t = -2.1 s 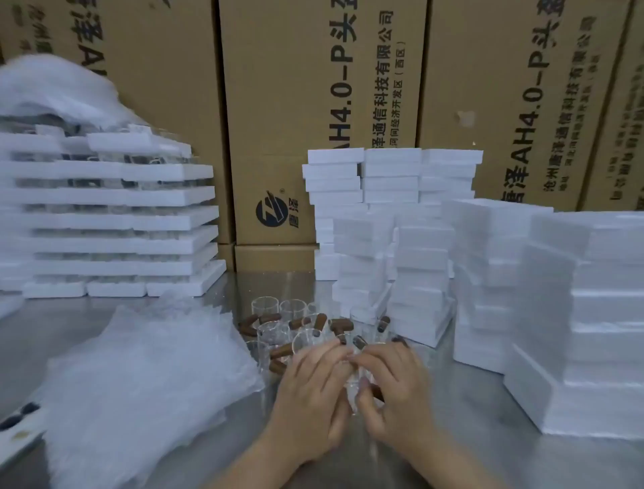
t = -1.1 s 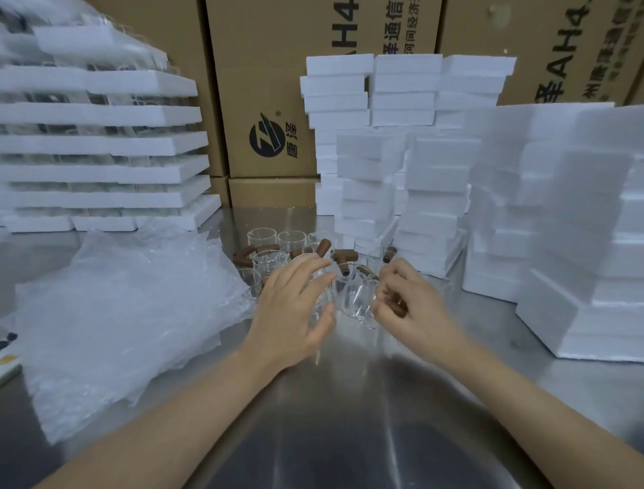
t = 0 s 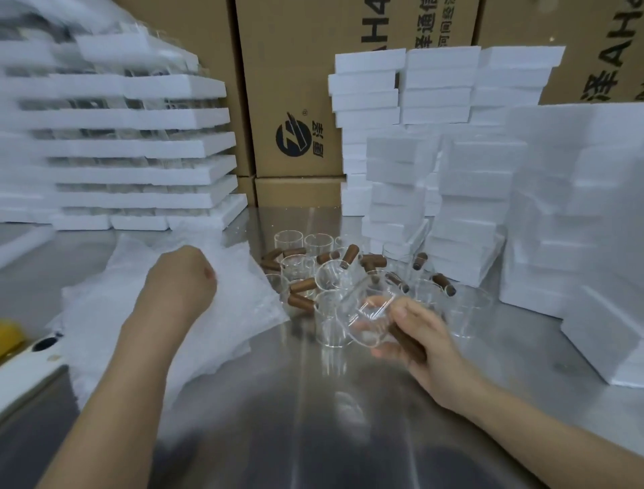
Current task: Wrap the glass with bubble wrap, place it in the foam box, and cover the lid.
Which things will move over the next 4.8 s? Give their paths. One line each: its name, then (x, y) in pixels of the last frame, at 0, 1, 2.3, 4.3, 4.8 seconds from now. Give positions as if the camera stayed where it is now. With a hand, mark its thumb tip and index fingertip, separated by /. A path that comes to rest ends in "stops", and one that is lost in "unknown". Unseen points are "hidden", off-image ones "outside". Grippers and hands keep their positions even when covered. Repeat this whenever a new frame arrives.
glass cup with wooden handle: (368, 315) (431, 270) (464, 240) hidden hidden
bubble wrap bag: (176, 313) (348, 268) (365, 270) hidden hidden
left hand: (199, 278)/(202, 287) (315, 244)/(320, 248) (350, 294)/(325, 292) unknown
right hand: (385, 304)/(374, 321) (457, 264)/(446, 284) (495, 242)/(467, 248) unknown

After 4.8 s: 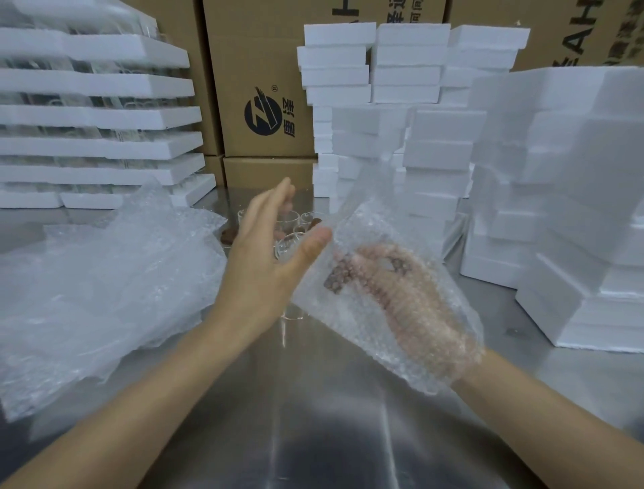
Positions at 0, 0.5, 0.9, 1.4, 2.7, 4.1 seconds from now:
glass cup with wooden handle: hidden (287, 242) (339, 278) (351, 293) (357, 311) (378, 310)
bubble wrap bag: hidden (318, 222) (372, 253) (368, 276) (357, 311) (380, 308)
left hand: (336, 218)/(299, 164) (305, 210)/(271, 198) (379, 292)/(362, 246) (390, 320)/(381, 254) (356, 294)/(379, 279) (392, 323)/(358, 323)

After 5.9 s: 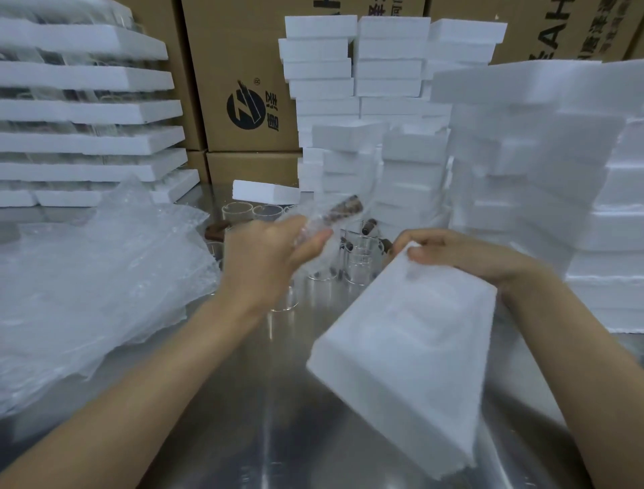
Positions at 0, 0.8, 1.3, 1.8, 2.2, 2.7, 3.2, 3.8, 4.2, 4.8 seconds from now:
glass cup with wooden handle: (314, 225) (345, 277) (340, 293) (332, 299) (332, 299) (334, 287) (335, 286) (337, 285) hidden hidden
bubble wrap bag: (316, 222) (348, 275) (342, 292) (331, 299) (331, 299) (331, 286) (333, 286) (335, 285) hidden hidden
white foam box base: (411, 358) (365, 327) (367, 325) (356, 326) (355, 324) stops
white foam box lid: (266, 193) (266, 193) (266, 193) (266, 193) (266, 193) (266, 193) (251, 165) (368, 219) (353, 269) (358, 275)
left hand: (325, 231)/(292, 258) (353, 289)/(319, 307) (357, 295)/(317, 299) (343, 255)/(333, 287) (315, 268)/(312, 272) (336, 286)/(313, 309) (330, 279)/(315, 300) (318, 259)/(272, 186) (311, 298)/(312, 246) (314, 310)/(320, 249)
right hand: (405, 261)/(395, 268) (381, 274)/(387, 279) (369, 272)/(392, 274) (371, 273)/(386, 279) (372, 266)/(383, 271) (273, 177)/(262, 165) (264, 188)/(259, 161) (419, 201)/(410, 208) (393, 242)/(386, 260) (400, 254)/(385, 265)

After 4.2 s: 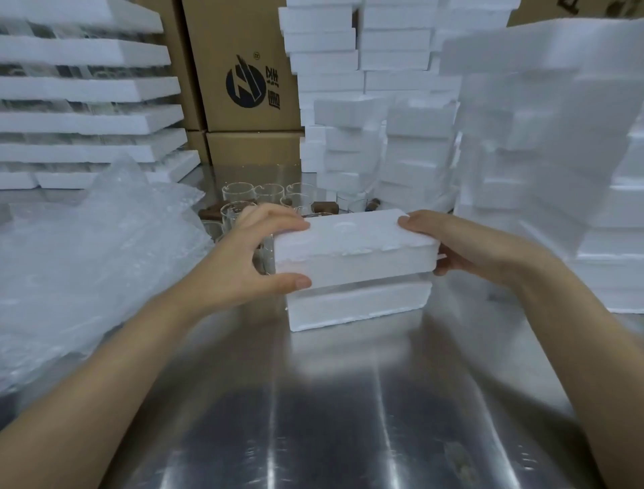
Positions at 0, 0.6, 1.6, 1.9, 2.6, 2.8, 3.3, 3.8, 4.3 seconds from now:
white foam box base: (360, 303) (360, 303) (359, 315) (357, 315) (359, 314) (359, 316) (217, 121) (209, 183) (198, 192)
white foam box lid: (355, 248) (360, 254) (358, 264) (357, 264) (358, 265) (360, 267) (207, 87) (203, 162) (197, 162)
left hand: (312, 277)/(313, 224) (315, 289)/(321, 227) (314, 309)/(317, 240) (314, 311)/(315, 238) (309, 316)/(311, 239) (303, 319)/(312, 237) (207, 126)/(166, 75) (212, 193)/(172, 165) (211, 170)/(174, 154)
right hand: (397, 220)/(389, 239) (404, 233)/(389, 244) (403, 239)/(387, 235) (398, 238)/(382, 214) (401, 240)/(387, 213) (407, 249)/(393, 206) (409, 201)/(389, 172) (381, 239)/(354, 213) (358, 257)/(332, 245)

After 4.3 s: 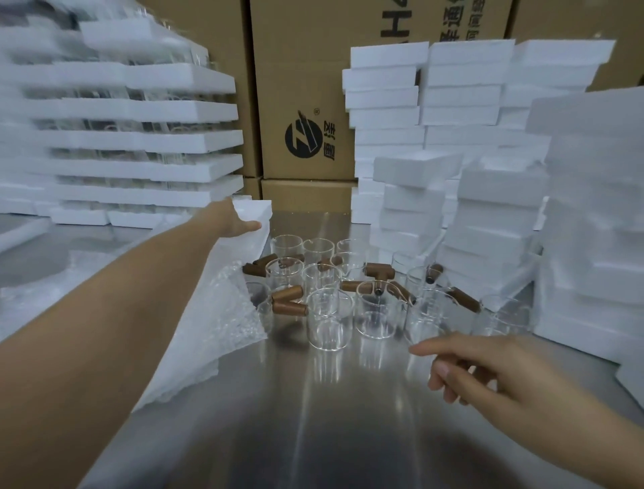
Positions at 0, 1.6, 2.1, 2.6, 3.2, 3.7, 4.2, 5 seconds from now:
white foam box base: (247, 242) (248, 243) (248, 241) (248, 240) (232, 241) stops
white foam box lid: (250, 213) (245, 216) (246, 216) (247, 215) (233, 216) stops
white foam box half: (502, 181) (502, 181) (502, 181) (502, 181) (502, 181) (468, 183) (467, 476) (458, 449)
white foam box half: (416, 168) (416, 168) (416, 168) (416, 168) (416, 168) (416, 168) (416, 168) (390, 112)
left hand: (262, 222)/(229, 203) (233, 247)/(234, 208) unknown
right hand: (431, 364)/(399, 345) (434, 364)/(402, 373) (434, 370)/(402, 362) (431, 372)/(406, 368) (506, 234)/(480, 178) (441, 208)/(439, 153) (454, 362)/(421, 332) (393, 134)/(387, 111)

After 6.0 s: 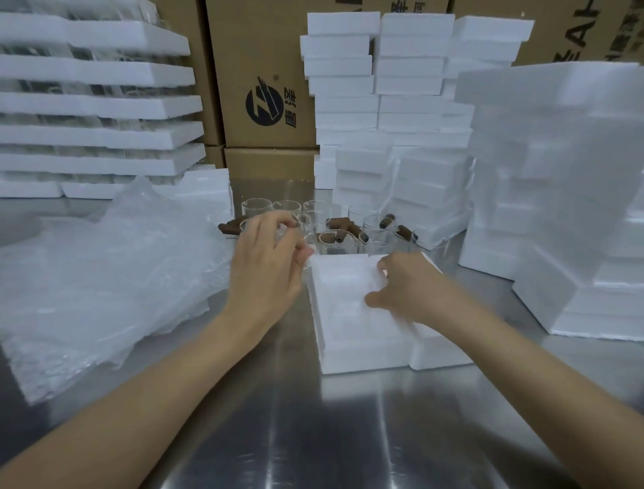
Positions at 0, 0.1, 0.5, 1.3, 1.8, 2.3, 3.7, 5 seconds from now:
white foam box half: (360, 313) (352, 302) (351, 308) stops
glass cup with wooden handle: (292, 230) (295, 221) (329, 227) (373, 216) (407, 212) (418, 213) (366, 226) hidden
bubble wrap bag: (111, 282) (111, 282) (111, 282) (259, 142) (306, 244) (306, 255) (331, 221) hidden
left hand: (300, 248)/(294, 246) (302, 243)/(295, 242) (331, 254)/(324, 242) (230, 181)/(243, 187) (286, 241)/(287, 245) (286, 320)/(291, 264) (296, 222)/(299, 217) unknown
right hand: (367, 294)/(392, 286) (357, 285)/(383, 281) (320, 270)/(338, 203) (376, 218)/(375, 213) (406, 199)/(406, 178) (415, 193)/(416, 193) (365, 211)/(382, 232) unknown

